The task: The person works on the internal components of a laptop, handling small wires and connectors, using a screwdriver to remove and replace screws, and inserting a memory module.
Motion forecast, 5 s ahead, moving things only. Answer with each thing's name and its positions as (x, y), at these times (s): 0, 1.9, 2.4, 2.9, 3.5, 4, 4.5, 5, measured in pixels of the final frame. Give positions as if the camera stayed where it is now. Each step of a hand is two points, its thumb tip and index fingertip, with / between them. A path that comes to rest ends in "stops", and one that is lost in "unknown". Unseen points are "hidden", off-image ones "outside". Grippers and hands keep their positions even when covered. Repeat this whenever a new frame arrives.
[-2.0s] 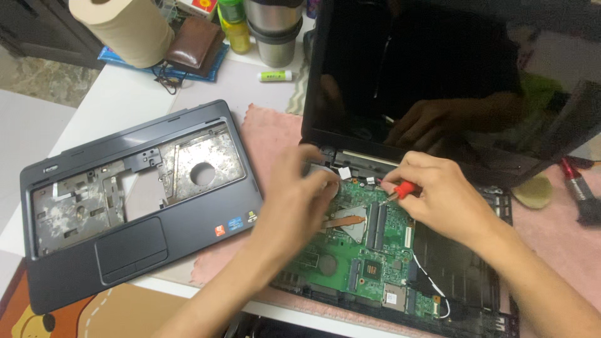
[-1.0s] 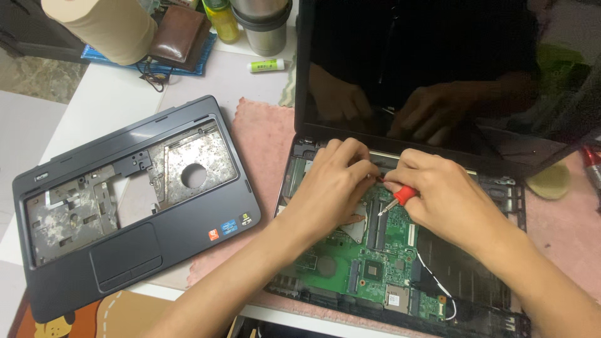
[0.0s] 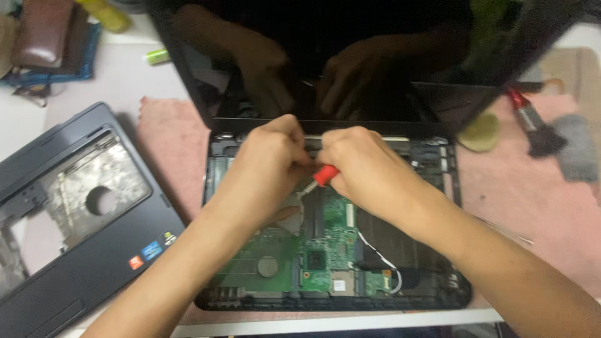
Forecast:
red-handled screwdriver: (324, 176) (575, 219) stops
black Dell laptop: (333, 131) (333, 131) (333, 131) (321, 176) (339, 153) (343, 95) (353, 200) (348, 234)
black plastic hinge cover strip: hidden hidden outside outside outside outside outside (527, 282)
right hand: (339, 176)/(337, 180) outside outside outside (588, 160)/(597, 118) (576, 92)/(565, 92) (556, 238)/(494, 207) (515, 276)/(459, 237)

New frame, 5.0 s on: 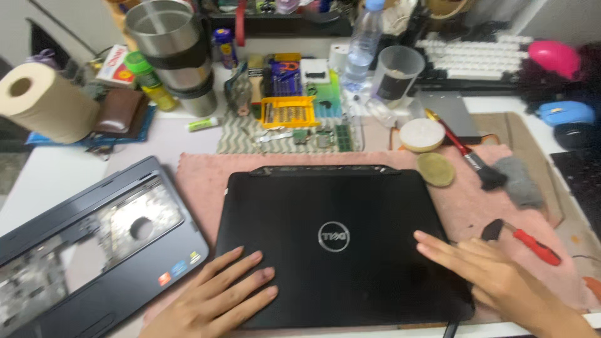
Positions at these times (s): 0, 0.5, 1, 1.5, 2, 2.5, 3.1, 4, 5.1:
black plastic hinge cover strip: (474, 272) (520, 310) (338, 160) (301, 156) (329, 162) (331, 164) (330, 165) (325, 166) (290, 170)
left hand: (247, 329)/(276, 288) (259, 330)/(274, 284) (243, 293)/(262, 264) (272, 160)/(271, 161) (270, 168)/(274, 163) (271, 167)/(275, 164) (270, 168)/(279, 164) (271, 168)/(281, 163) (275, 170)/(274, 162)
right hand: (481, 284)/(422, 246) (523, 295)/(498, 277) (358, 167)/(352, 159) (331, 164)/(324, 158) (392, 164)/(387, 160) (393, 174)/(391, 168) (392, 172)/(382, 163) (376, 163)/(367, 163) (295, 163)/(291, 162)

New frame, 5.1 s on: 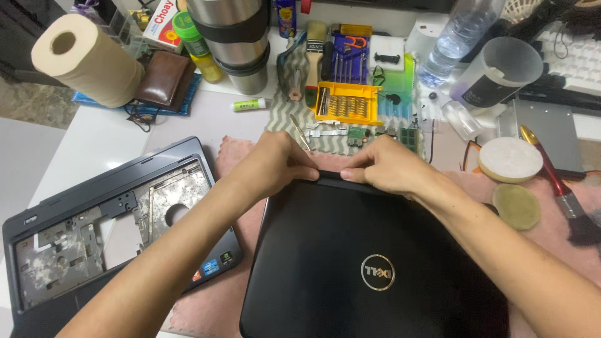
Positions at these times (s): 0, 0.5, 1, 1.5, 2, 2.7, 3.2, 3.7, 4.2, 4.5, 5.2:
black plastic hinge cover strip: (338, 180) (338, 184) (357, 181) (381, 186) stops
green RAM module: (408, 139) (408, 139) (408, 139) (408, 139) (408, 139) (408, 139) (408, 139) (408, 139) (408, 141) (415, 143) (573, 315)
small circuit board with white ribbon cable: (350, 135) (350, 135) (350, 135) (350, 135) (350, 135) (350, 135) (350, 135) (350, 135) (350, 135) (350, 135) (384, 148)
small green USB port board: (385, 141) (385, 141) (385, 141) (385, 141) (385, 141) (385, 141) (386, 144) (435, 140) hidden hidden hidden
small wireless card: (382, 146) (382, 146) (382, 146) (382, 146) (382, 146) (382, 146) (380, 147) (433, 127) hidden hidden hidden
left hand: (321, 177)/(321, 166) (305, 174)/(308, 167) (310, 173)/(316, 178) (313, 173)/(318, 170) (313, 193)/(326, 166) (355, 158)/(355, 135) (355, 157)/(356, 127) (324, 140)/(326, 123) (332, 121)/(331, 120) (357, 128)/(360, 113) (392, 178)/(380, 145)
right hand: (345, 174)/(340, 170) (317, 170)/(316, 166) (385, 178)/(373, 174) (464, 198)/(461, 193) (470, 202)/(463, 190) (382, 154)/(386, 127) (378, 157)/(379, 126) (437, 131)/(421, 114) (399, 145)/(423, 149) (405, 148)/(418, 150) (585, 320)/(579, 329)

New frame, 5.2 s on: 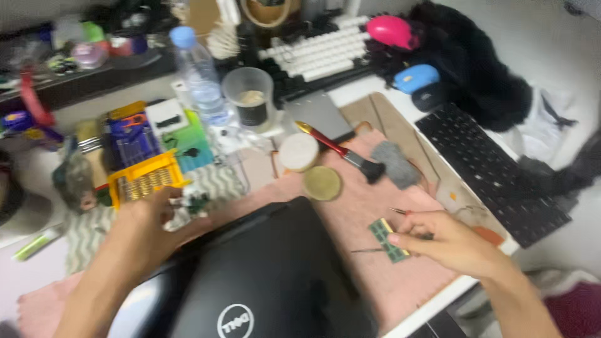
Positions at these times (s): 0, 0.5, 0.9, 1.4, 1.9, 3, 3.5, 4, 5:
black Dell laptop: (244, 305) (244, 305) (244, 305) (244, 305) (238, 317) (212, 239) (210, 247) (208, 247) (204, 247)
green RAM module: (388, 239) (384, 266) (384, 266) (384, 266) (384, 266) (384, 266) (384, 266) (383, 267) (289, 298)
small circuit board with white ribbon cable: (191, 205) (361, 211) stops
left hand: (211, 226)/(188, 204) (361, 233)/(352, 203) (356, 284)/(355, 241) outside outside unknown
right hand: (391, 240)/(393, 248) (408, 250)/(404, 244) (415, 259)/(407, 242) outside outside outside outside (386, 289)/(385, 272) (285, 322)/(269, 294)

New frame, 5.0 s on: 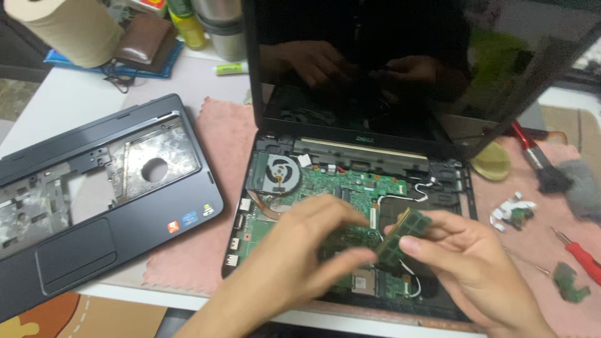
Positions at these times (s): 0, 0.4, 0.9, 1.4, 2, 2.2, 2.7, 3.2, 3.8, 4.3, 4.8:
green RAM module: (402, 237) (371, 240) (352, 211) (347, 209) (345, 209) (347, 210) (345, 201) stops
small green USB port board: (569, 284) (569, 284) hidden hidden hidden hidden hidden hidden (563, 288) (468, 197) (452, 176)
left hand: (372, 257)/(364, 229) (354, 230)/(354, 232) (336, 227)/(325, 200) (333, 231)/(326, 203) (326, 222)/(323, 188) (325, 220)/(320, 183) (325, 222)/(320, 182) (260, 233)/(276, 216) (351, 254)/(342, 253) (386, 265)/(379, 260) (375, 251)/(363, 253)
right hand: (405, 247)/(396, 217) (386, 269)/(364, 239) (358, 238)/(364, 181) (351, 235)/(358, 182) (348, 237)/(355, 208) (351, 236)/(356, 218) (351, 262)/(356, 223) (528, 235)/(530, 229) (560, 299)/(574, 289) (489, 200)/(488, 174) (463, 185)/(459, 161)

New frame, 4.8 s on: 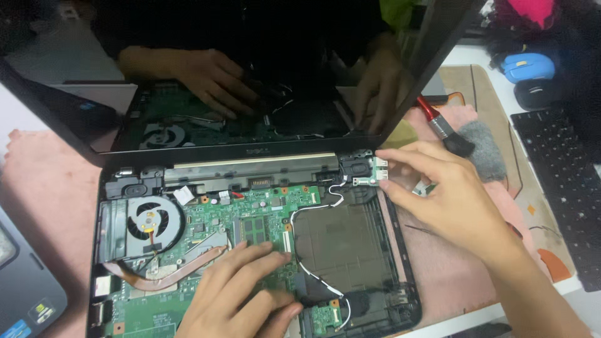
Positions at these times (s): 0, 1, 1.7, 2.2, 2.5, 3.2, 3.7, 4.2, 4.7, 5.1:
red-handled screwdriver: (498, 222) (498, 222) (498, 222) (498, 222) (527, 217) (540, 194) (583, 240) (479, 213) (453, 208) (424, 192)
left hand: (301, 303)/(288, 305) (372, 238)/(377, 199) (436, 241)/(434, 240) (414, 266)/(411, 272) (372, 238)/(374, 235) (354, 226)/(358, 223) (352, 201)/(353, 192) (366, 202)/(368, 194) (377, 211)/(380, 204) (377, 198)/(378, 188)
right hand: (384, 186)/(376, 159) (472, 228)/(464, 221) (459, 237)/(459, 237) (496, 243)/(497, 220) (525, 230)/(526, 209) (511, 185)/(536, 205) (547, 249)/(571, 233) (492, 225)/(491, 200) (459, 218)/(447, 196) (432, 201)/(423, 182)

